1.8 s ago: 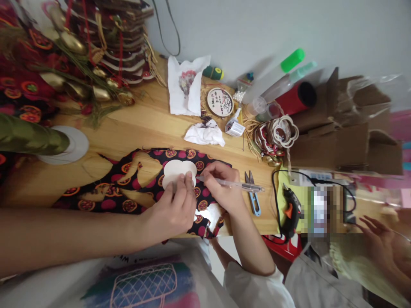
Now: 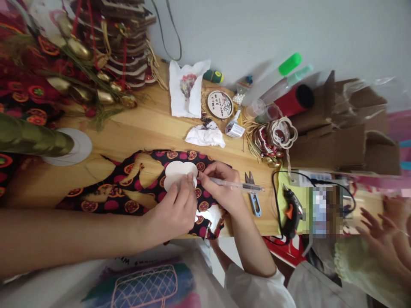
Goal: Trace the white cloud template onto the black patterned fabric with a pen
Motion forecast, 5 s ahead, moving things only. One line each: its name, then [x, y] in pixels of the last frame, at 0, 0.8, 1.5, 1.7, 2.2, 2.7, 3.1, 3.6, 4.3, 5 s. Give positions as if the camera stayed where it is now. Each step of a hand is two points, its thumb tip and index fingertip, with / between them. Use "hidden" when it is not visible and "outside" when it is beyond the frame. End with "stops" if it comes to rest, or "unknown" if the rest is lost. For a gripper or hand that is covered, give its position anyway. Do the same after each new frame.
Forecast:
clear plastic pen: [231, 184] [231, 185] [231, 185] [231, 185] [232, 187] [232, 185] [232, 185] [231, 186] [228, 175] [225, 170]
right hand: [199, 175]/[204, 180] [199, 174]/[205, 179] [199, 176]/[204, 180] [200, 174]/[204, 179] [200, 176]/[204, 181] [200, 173]/[205, 178] [200, 173]/[205, 178] [199, 176]/[204, 182] [199, 168]/[205, 176] [197, 167]/[203, 176]

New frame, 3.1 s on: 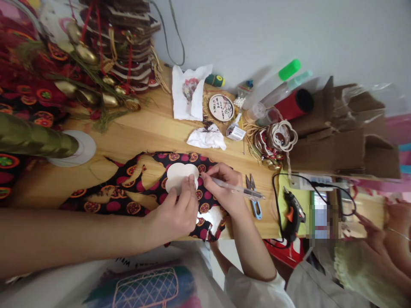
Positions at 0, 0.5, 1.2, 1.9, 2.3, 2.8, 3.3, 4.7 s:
clear plastic pen: [232, 187] [232, 188] [229, 178] [227, 172] [223, 163] [224, 161] [228, 179] [229, 170]
right hand: [201, 175]/[206, 180] [200, 178]/[205, 184] [200, 170]/[206, 179] [198, 169]/[205, 178] [201, 166]/[206, 174] [202, 165]/[206, 171] [200, 168]/[205, 178] [199, 160]/[204, 170]

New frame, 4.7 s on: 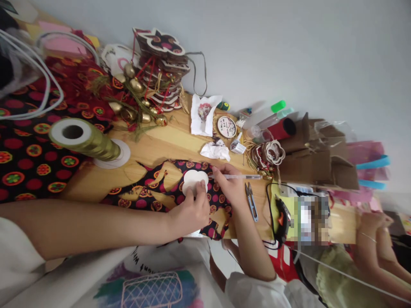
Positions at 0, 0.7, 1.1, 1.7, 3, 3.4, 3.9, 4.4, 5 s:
clear plastic pen: [236, 177] [234, 178] [234, 172] [234, 183] [234, 173] [234, 174] [228, 166] [226, 165] [221, 161]
right hand: [212, 168]/[215, 176] [212, 171]/[215, 180] [211, 165]/[215, 175] [211, 174]/[215, 184] [212, 166]/[214, 176] [212, 168]/[215, 179] [204, 160]/[207, 169] [202, 159]/[207, 168] [199, 157]/[205, 168]

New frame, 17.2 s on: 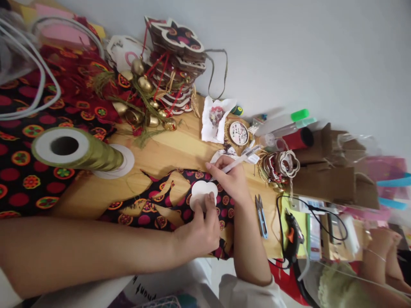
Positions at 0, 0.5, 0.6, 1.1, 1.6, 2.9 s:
clear plastic pen: [236, 163] [233, 161] [233, 162] [231, 163] [231, 164] [221, 156]

